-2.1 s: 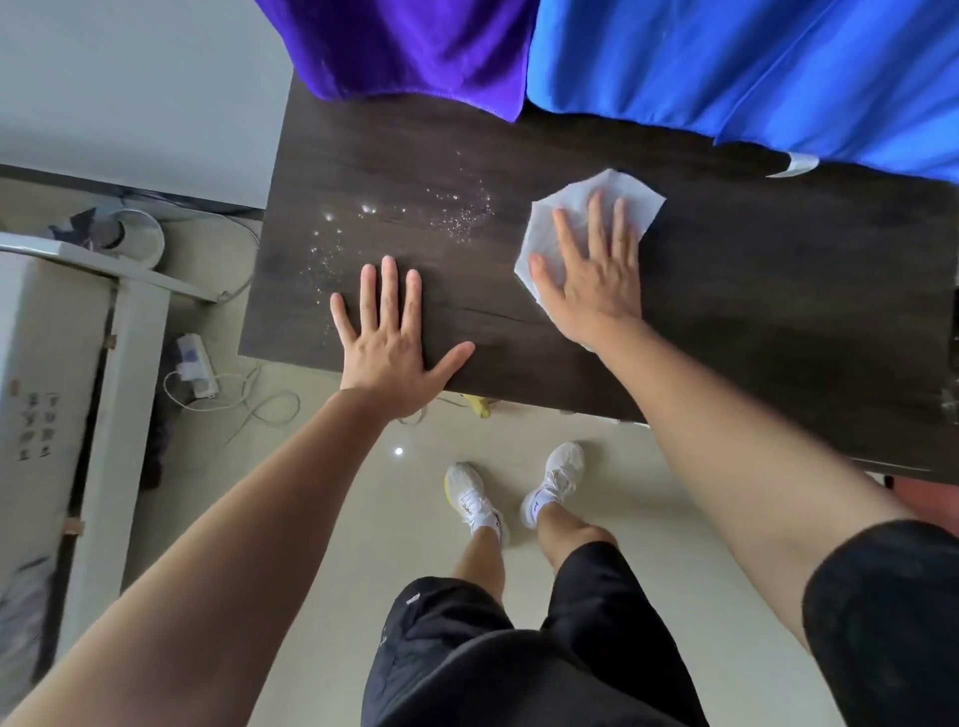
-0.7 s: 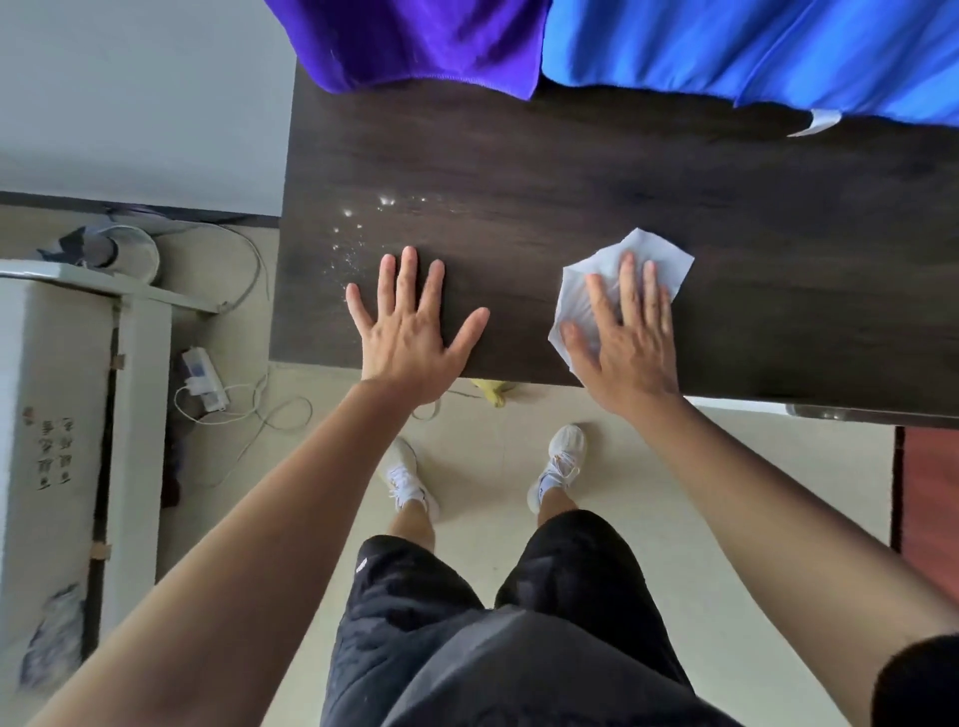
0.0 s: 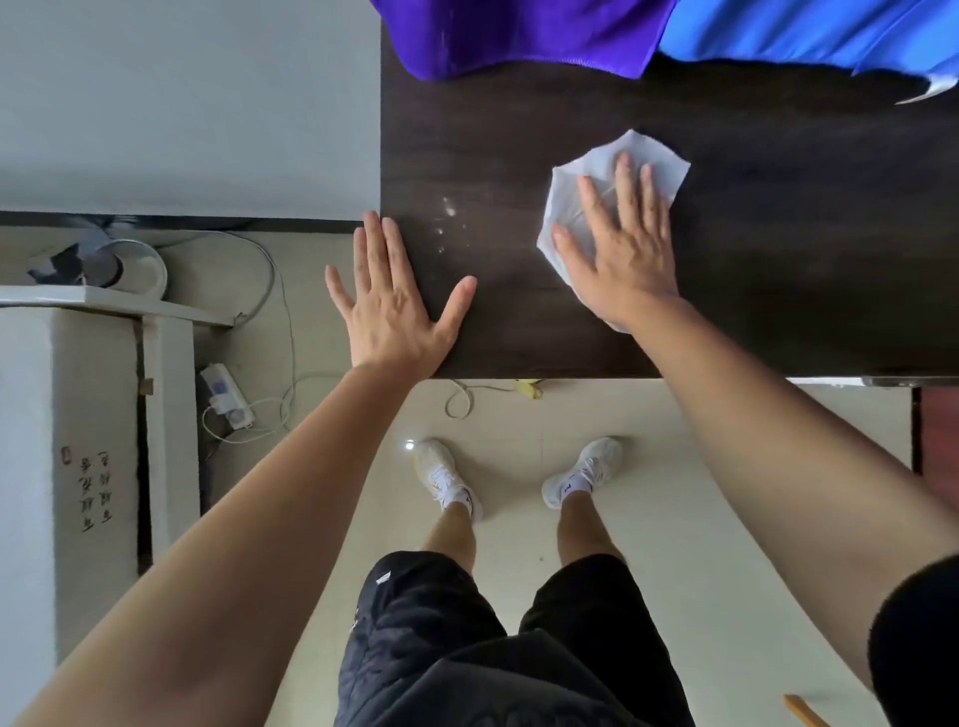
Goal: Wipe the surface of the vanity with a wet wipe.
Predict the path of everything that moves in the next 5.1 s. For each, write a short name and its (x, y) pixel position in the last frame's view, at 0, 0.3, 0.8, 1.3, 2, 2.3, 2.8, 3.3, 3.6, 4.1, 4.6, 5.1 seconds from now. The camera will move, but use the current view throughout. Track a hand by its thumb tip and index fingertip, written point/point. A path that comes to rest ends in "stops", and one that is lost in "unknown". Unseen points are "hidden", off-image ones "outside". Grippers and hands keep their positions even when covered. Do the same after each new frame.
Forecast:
white wet wipe: (607, 210) (643, 144) (552, 144) (439, 136) (434, 205) (519, 298) (461, 251) (563, 300) (410, 303) (797, 291) (938, 326) outside
left hand: (466, 276)/(383, 222) (469, 278)/(383, 223) (465, 278)/(381, 226) (466, 278)/(382, 227) (402, 289)/(339, 248) (391, 286)/(350, 230) (388, 292)/(366, 246) (411, 224)/(386, 169) (403, 220)/(379, 164) (540, 242)/(526, 184) (824, 290)/(827, 238) outside
right hand: (559, 234)/(587, 178) (586, 153)/(624, 105) (517, 187)/(519, 124) (416, 184)/(410, 122) (394, 255)/(398, 188) (500, 350)/(492, 294) (416, 286)/(436, 224) (527, 342)/(535, 280) (372, 357)/(383, 293) (750, 299)/(783, 261) (888, 324)/(931, 296) outside

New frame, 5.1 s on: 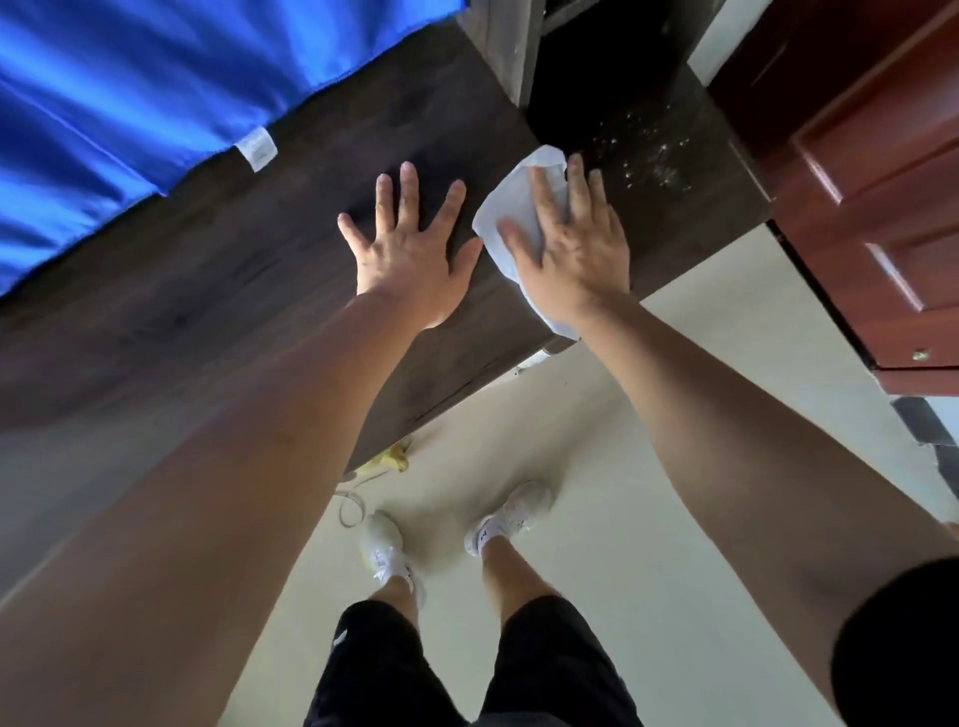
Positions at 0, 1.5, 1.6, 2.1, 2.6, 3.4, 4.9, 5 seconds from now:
white wet wipe: (532, 225) (697, 188) (683, 164) (719, 176) (612, 117) (621, 163) (598, 179) (628, 159)
left hand: (475, 238)/(453, 185) (685, 278)/(654, 253) (686, 272)/(656, 250) (682, 268)/(655, 244) (672, 264)/(652, 233) (653, 280)/(625, 266) (651, 345)/(616, 315) (654, 341)/(616, 314)
right hand: (509, 223)/(542, 171) (722, 262)/(690, 219) (709, 234)/(676, 198) (739, 238)/(709, 211) (611, 134)/(585, 107) (629, 198)/(598, 174) (602, 212)/(569, 187) (625, 196)/(597, 166)

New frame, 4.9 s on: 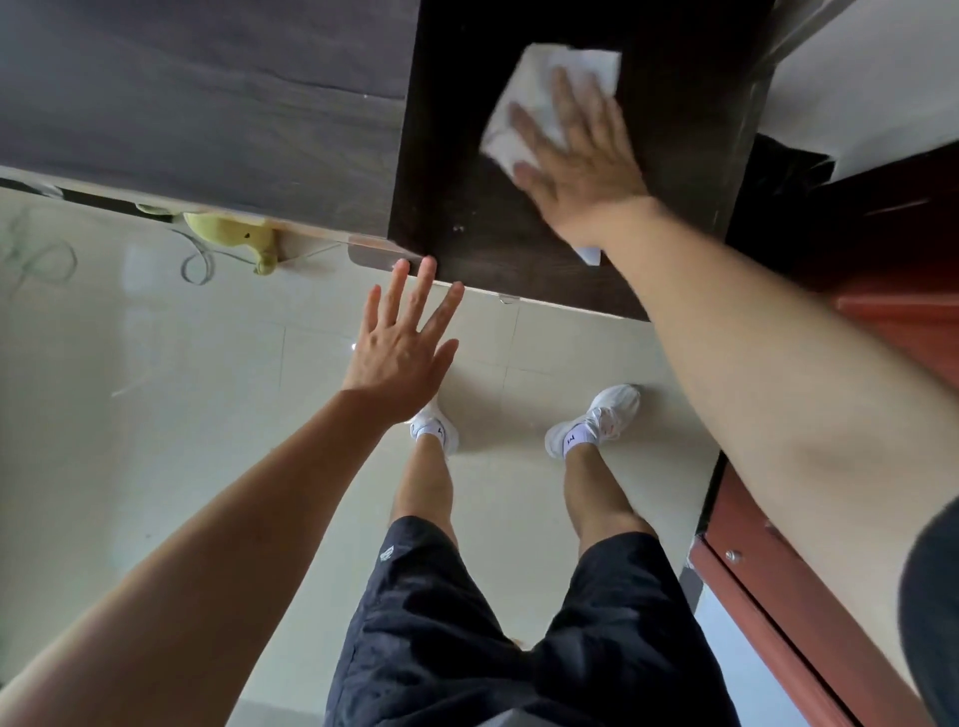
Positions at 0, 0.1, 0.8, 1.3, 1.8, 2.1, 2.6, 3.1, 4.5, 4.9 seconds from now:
white wet wipe: (551, 120) (604, 128) (509, 51) (608, 85) (538, 249) (468, 198) (527, 235) (490, 167) (430, 256) (534, 253)
left hand: (452, 339)/(451, 282) (459, 338)/(452, 282) (456, 341)/(453, 280) (459, 341)/(454, 277) (417, 344)/(406, 289) (383, 336)/(359, 275) (397, 334)/(361, 263) (413, 333)/(364, 263) (354, 338)/(324, 273) (388, 329)/(362, 268)
right hand: (521, 160)/(520, 101) (562, 166)/(572, 107) (471, 104)/(475, 39) (559, 124)/(575, 66) (533, 303)/(513, 256) (439, 256)/(441, 196) (499, 285)/(507, 226) (472, 208)/(462, 149) (442, 316)/(394, 246) (501, 298)/(513, 237)

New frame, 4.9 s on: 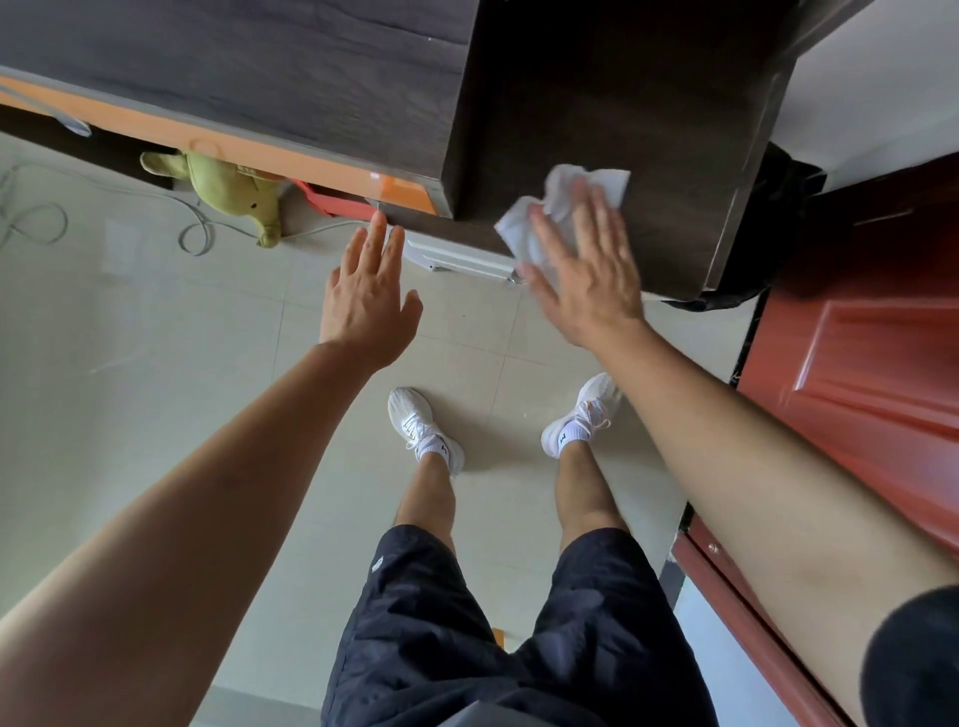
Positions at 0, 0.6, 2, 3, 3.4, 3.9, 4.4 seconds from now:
white wet wipe: (562, 222) (675, 188) outside outside outside outside outside
left hand: (413, 290)/(391, 227) (549, 265)/(545, 178) outside (481, 5)/outside (481, 6)/outside (484, 13)/outside (482, 20)/outside
right hand: (527, 264)/(541, 207) (696, 208)/(700, 152) outside outside outside outside outside

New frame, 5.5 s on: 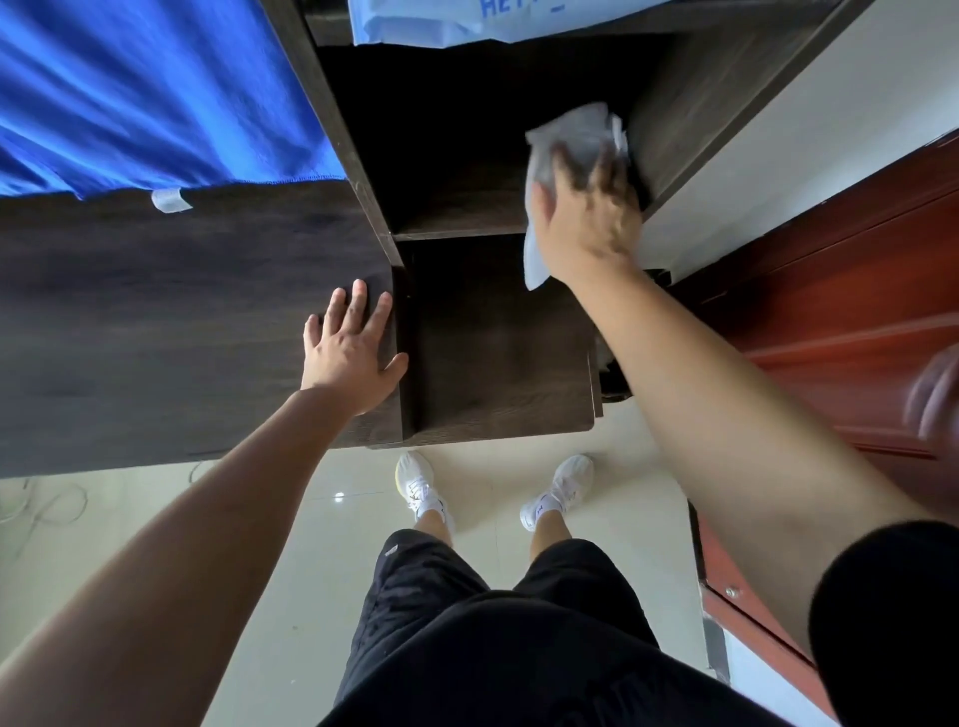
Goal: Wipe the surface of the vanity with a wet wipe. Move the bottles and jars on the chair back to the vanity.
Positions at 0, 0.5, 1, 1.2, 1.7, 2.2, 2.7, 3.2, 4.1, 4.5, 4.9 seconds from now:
white wet wipe: (571, 168) (478, 161) (585, 208) (607, 249) (686, 350) (642, 356) (642, 356) hidden hidden hidden hidden
left hand: (404, 351)/(382, 292) (402, 352)/(382, 292) (407, 360)/(394, 301) (456, 368)/(451, 308) (615, 387)/(610, 334) (601, 393)/(582, 345) (767, 360)/(786, 296) unknown
right hand: (540, 187)/(561, 149) (439, 192)/(446, 139) (609, 265)/(594, 202) (628, 287)/(618, 273) (724, 356)/(712, 345) (671, 351)/(675, 340) (859, 393)/(925, 364) unknown

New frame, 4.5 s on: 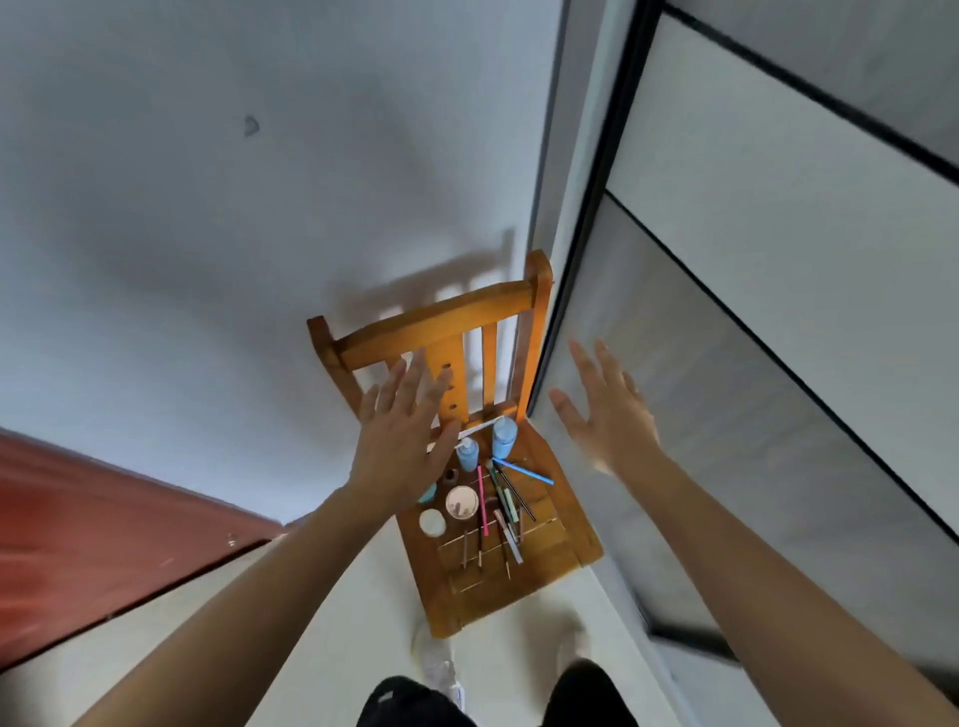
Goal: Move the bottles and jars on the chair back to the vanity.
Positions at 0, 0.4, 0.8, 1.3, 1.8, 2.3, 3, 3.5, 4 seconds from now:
light blue pump bottle: (468, 453) (468, 453) (468, 453) (456, 457) (175, 614) hidden hidden hidden hidden
light blue bottle with flat round cap: (503, 438) (503, 438) (503, 438) (521, 432) (303, 459) hidden hidden hidden hidden
left hand: (457, 417)/(447, 370) (487, 461)/(456, 438) (484, 454)/(451, 441) (471, 455)/(447, 447) (200, 601)/(128, 598) unknown
right hand: (554, 385)/(577, 335) (520, 427)/(531, 396) (497, 450)/(506, 417) (510, 443)/(521, 417) (281, 492)/(285, 410) unknown

